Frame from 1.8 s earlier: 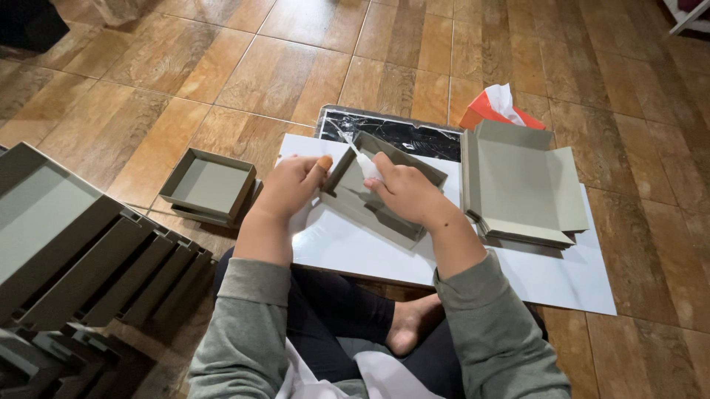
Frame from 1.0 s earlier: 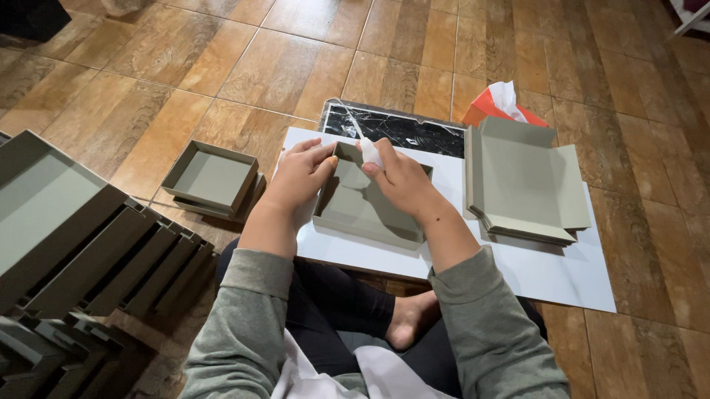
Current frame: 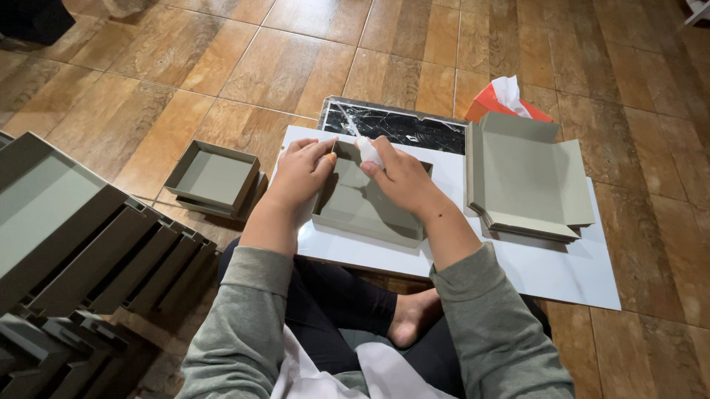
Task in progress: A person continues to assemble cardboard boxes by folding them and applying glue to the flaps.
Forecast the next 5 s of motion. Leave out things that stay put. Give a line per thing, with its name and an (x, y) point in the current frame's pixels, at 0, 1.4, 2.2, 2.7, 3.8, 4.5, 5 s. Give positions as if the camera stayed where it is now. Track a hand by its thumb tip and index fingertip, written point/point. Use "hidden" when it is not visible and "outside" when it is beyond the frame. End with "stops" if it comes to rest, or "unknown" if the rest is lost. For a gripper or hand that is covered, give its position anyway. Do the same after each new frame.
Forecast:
white glue bottle with long nozzle: (368, 152) (377, 162) (371, 167) (396, 148) (431, 133) (443, 132) (456, 123)
gray-green cardboard box tray: (371, 194) (370, 194) (370, 194) (369, 194) (369, 186) (371, 183) (379, 178)
left hand: (332, 158)/(337, 142) (331, 159)/(335, 148) (330, 158)/(335, 147) (329, 159)/(334, 147) (324, 149)/(325, 141) (325, 141)/(321, 138) (320, 131)/(324, 134)
right hand: (361, 162)/(374, 158) (376, 162)/(373, 157) (367, 168)/(367, 159) (394, 150)/(396, 140) (413, 141)/(423, 139) (416, 141)/(432, 134) (424, 124)/(445, 118)

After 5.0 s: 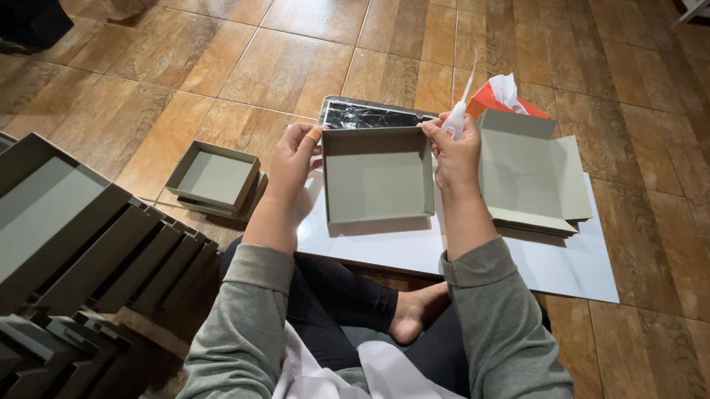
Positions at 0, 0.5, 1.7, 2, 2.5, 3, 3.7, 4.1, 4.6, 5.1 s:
white glue bottle with long nozzle: (454, 121) (454, 119) (439, 123) (437, 122) (424, 131) (421, 129) (423, 128) (438, 118) (506, 157) (526, 160)
gray-green cardboard box tray: (378, 176) (377, 177) (361, 118) (330, 109) (194, 139) (206, 162) stops
left hand: (320, 131)/(324, 133) (317, 130)/(316, 127) (313, 136)/(300, 117) (283, 122)/(279, 111) (186, 167)/(156, 184) (193, 178)/(203, 192) (198, 188)/(187, 194) (207, 182)/(174, 195) (276, 146)/(251, 125) (391, 213)/(388, 187)
right hand: (422, 122)/(443, 116) (427, 121)/(443, 114) (416, 130)/(427, 123) (428, 120)/(428, 122) (418, 127)/(416, 127) (413, 130)/(414, 128) (415, 130)/(415, 126) (417, 130)/(427, 121) (478, 173)/(508, 159) (509, 176)/(515, 162)

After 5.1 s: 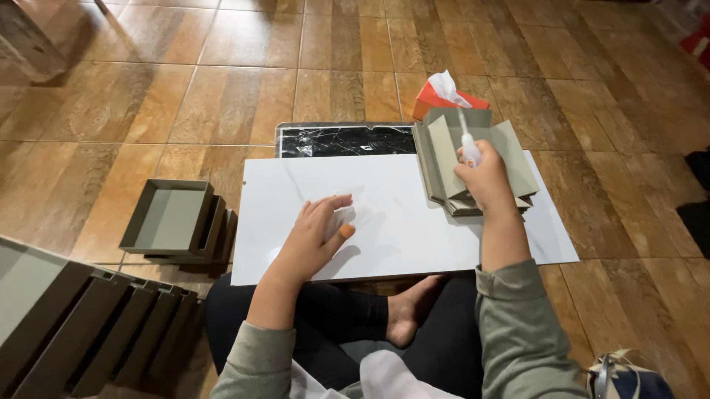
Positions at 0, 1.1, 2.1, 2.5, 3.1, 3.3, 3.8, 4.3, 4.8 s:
white glue bottle with long nozzle: (470, 152) (404, 184) (346, 144) (339, 161) (339, 160) (345, 151) stops
gray-green cardboard box blank with folding flaps: (477, 158) (358, 205) (349, 199) (342, 204) (342, 206) (342, 207) (347, 210) stops
left hand: (357, 229)/(349, 205) (348, 215)/(323, 184) (366, 256)/(363, 231) (352, 232)/(351, 214) (360, 246)/(358, 223) (358, 252)/(357, 246) (287, 177)/(288, 171) (308, 179)/(299, 158) (305, 177)/(300, 160)
right hand: (459, 169)/(461, 155) (389, 191)/(398, 183) (340, 155)/(349, 143) (329, 176)/(340, 159) (340, 189)/(338, 158) (340, 170)/(343, 153) (344, 161)/(341, 149) (338, 169)/(340, 152) (340, 170)/(342, 155)

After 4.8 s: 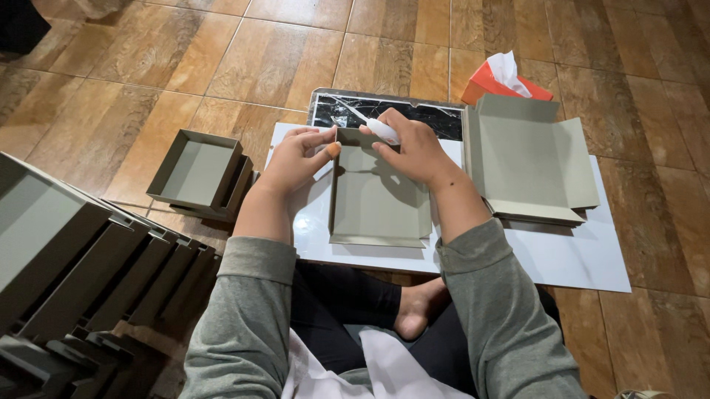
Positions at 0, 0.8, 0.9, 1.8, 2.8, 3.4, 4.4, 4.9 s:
white glue bottle with long nozzle: (383, 131) (387, 124) (400, 106) (381, 139) (374, 144) (414, 109) (365, 151) (361, 135)
gray-green cardboard box blank with folding flaps: (379, 188) (379, 187) (380, 187) (378, 188) (378, 188) (379, 188) (366, 188) (363, 184)
left hand: (338, 149)/(335, 129) (339, 148)/(337, 129) (338, 147)/(335, 130) (338, 147)/(335, 132) (338, 148)/(335, 130) (337, 148)/(332, 134) (317, 154)/(315, 151) (327, 145)/(325, 125)
right hand: (377, 146)/(381, 130) (375, 134)/(379, 123) (396, 120)/(391, 103) (381, 137)/(375, 131) (374, 143)/(371, 138) (416, 111)/(422, 94) (366, 162)/(377, 159) (349, 148)/(360, 137)

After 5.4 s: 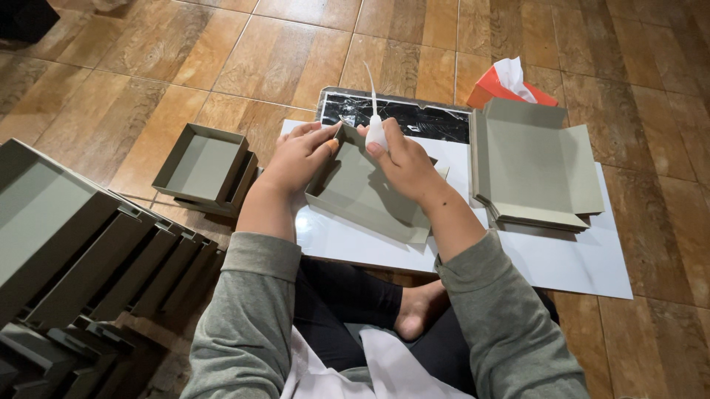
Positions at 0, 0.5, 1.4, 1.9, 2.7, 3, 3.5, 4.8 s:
white glue bottle with long nozzle: (375, 134) (375, 134) (375, 133) (393, 146) (377, 147) (377, 148) (409, 110) (380, 131)
right hand: (366, 141)/(376, 140) (366, 140)/(376, 140) (365, 144)/(375, 140) (387, 147)/(385, 141) (377, 147)/(374, 144) (377, 150)/(374, 145) (398, 121)/(409, 100) (371, 140)/(384, 135)

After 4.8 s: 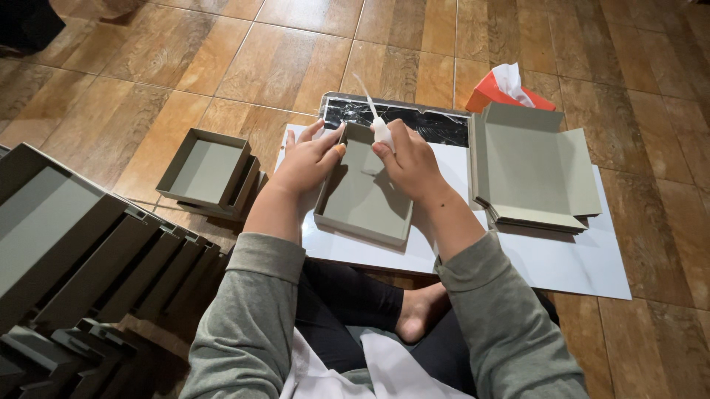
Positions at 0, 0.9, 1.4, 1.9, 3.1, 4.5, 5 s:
white glue bottle with long nozzle: (382, 134) (384, 134) (391, 125) (389, 149) (390, 145) (389, 133) (383, 136)
right hand: (373, 143)/(385, 138) (372, 138)/(384, 137) (385, 134)/(391, 124) (385, 149)/(384, 144) (390, 149)/(389, 138) (379, 139)/(390, 133) (378, 148)/(390, 143)

